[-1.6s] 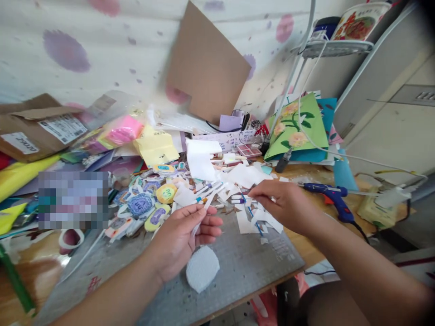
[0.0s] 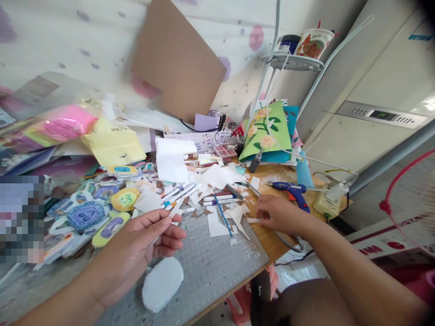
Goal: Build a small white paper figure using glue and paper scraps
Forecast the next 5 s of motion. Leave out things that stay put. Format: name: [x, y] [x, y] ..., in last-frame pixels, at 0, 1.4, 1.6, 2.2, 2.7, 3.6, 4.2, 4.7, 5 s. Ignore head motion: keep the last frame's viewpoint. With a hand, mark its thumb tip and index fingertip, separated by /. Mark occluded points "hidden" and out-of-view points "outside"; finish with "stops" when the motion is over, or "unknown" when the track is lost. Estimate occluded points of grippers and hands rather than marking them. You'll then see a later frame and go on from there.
long white paper strip: [167, 220] [187, 225] [188, 224] [182, 221] [181, 227] [182, 225] [181, 229] [182, 231] [182, 234]
short white paper strip: [253, 220] [196, 239] [196, 238] [187, 234] [189, 236] [186, 227] [183, 230] [184, 233] [184, 235]
left hand: [177, 217]/[179, 222] [197, 230]/[190, 222] [195, 228]/[189, 221] [183, 225]/[177, 221] [190, 227]/[181, 223] [180, 230]/[178, 234] [179, 227]/[178, 237] [178, 230]/[180, 238] [177, 233]/[182, 242]
right hand: [262, 220]/[262, 222] [243, 225]/[239, 229] [232, 232]/[224, 230] [254, 212]/[248, 210] [188, 233]/[191, 245] [186, 230]/[192, 236] [182, 234]/[189, 236] stops

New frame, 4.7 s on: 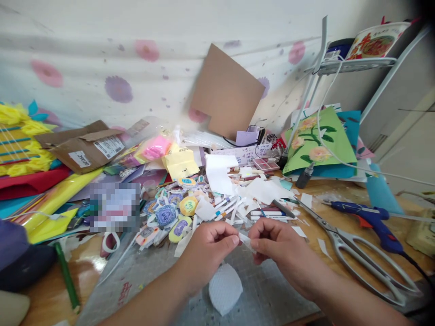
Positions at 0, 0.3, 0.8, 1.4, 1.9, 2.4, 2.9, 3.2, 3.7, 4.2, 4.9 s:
long white paper strip: [243, 238] [244, 241] [241, 237] [242, 237] [243, 236] [244, 235] [250, 252] [241, 232] [236, 228] [249, 242] [290, 266]
short white paper strip: [245, 240] [246, 242] [243, 238] [244, 238] [245, 237] [246, 236] [251, 252] [244, 231] [240, 227] [253, 242] [292, 266]
large silver scissors: [336, 237] [336, 237] [336, 237] [336, 237] [336, 237] [336, 237] [336, 237] [341, 237] [346, 241] [353, 248] [376, 276]
left hand: [241, 237]/[242, 245] [241, 240]/[244, 249] [240, 236]/[244, 246] [243, 241]/[247, 246] [240, 234]/[242, 246] [240, 232]/[241, 242] [249, 254]/[244, 257] [238, 232]/[236, 241] [238, 230]/[233, 237] [246, 243]/[243, 250] [290, 269]/[284, 280]
right hand: [248, 243]/[254, 245] [246, 242]/[253, 246] [247, 244]/[254, 246] [248, 241]/[255, 243] [248, 243]/[255, 238] [249, 241]/[249, 228] [256, 256]/[254, 249] [338, 244]/[329, 243] [362, 254]/[364, 245] unknown

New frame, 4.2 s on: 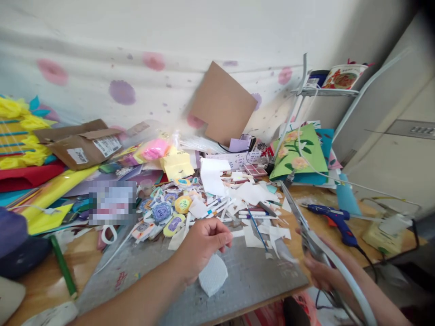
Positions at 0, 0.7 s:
long white paper strip: [235, 234] [265, 251]
short white paper strip: [238, 234] [267, 252]
left hand: [233, 235]/[230, 240] [265, 254]/[260, 262]

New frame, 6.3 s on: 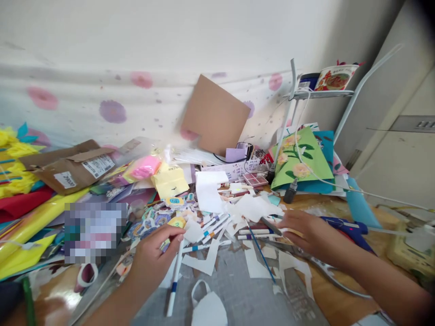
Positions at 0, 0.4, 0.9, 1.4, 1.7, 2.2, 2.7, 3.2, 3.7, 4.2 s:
white paper scrap: [253, 209] [243, 206] [238, 208] [185, 257] [193, 270] [196, 275] [196, 268] [194, 273] [190, 265] [189, 277]
left hand: [181, 236]/[184, 237] [178, 241]/[182, 240] [182, 241]/[186, 239] [192, 254]/[193, 267] [193, 267]/[191, 284] [195, 278]/[196, 292] [202, 279]/[194, 285] [191, 272]/[189, 275] [195, 264]/[192, 263] [190, 281]/[192, 282]
right hand: [285, 232]/[278, 233] [250, 220]/[246, 222] [248, 207]/[251, 211] [202, 275]/[200, 286] [198, 265]/[200, 271] [199, 270]/[201, 271] [197, 263]/[202, 254] [201, 269]/[203, 255] [191, 267]/[200, 253] [200, 278]/[185, 272]

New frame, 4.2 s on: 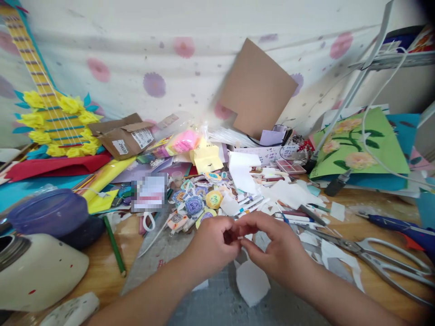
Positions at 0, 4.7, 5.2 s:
white paper scrap: [240, 238] [193, 271] [193, 272]
left hand: [237, 243]/[239, 244] [191, 265]/[192, 252] [188, 291]/[197, 278]

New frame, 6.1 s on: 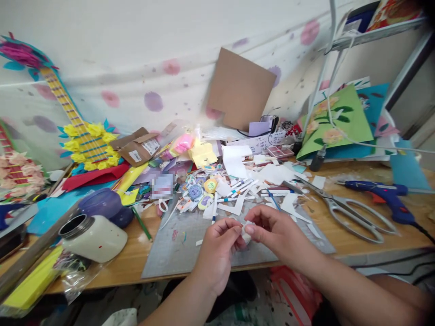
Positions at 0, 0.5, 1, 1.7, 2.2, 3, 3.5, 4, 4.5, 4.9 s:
large silver scissors: [332, 202] [332, 202] [332, 202] [332, 202] [332, 202] [332, 202] [332, 202] [332, 202] [331, 201] [385, 207]
white paper scrap: [245, 233] [262, 233] [261, 230] [264, 231] [268, 234] [271, 235] [270, 234] [275, 234] [277, 217] [278, 206]
left hand: [243, 228]/[241, 232] [263, 232]/[260, 240] [264, 232]/[262, 237] [265, 227]/[268, 236] [272, 238]/[273, 239] [275, 240]/[275, 244] [276, 237]/[273, 246] [285, 240]/[279, 243] [281, 215]/[275, 222] [283, 206]/[279, 212]
right hand: [244, 228]/[245, 223] [261, 223]/[266, 227] [264, 230]/[268, 233] [270, 228]/[270, 231] [272, 229]/[273, 231] [276, 228]/[276, 231] [275, 227]/[276, 225] [279, 230]/[278, 230] [348, 210]/[338, 200] [372, 216]/[361, 204]

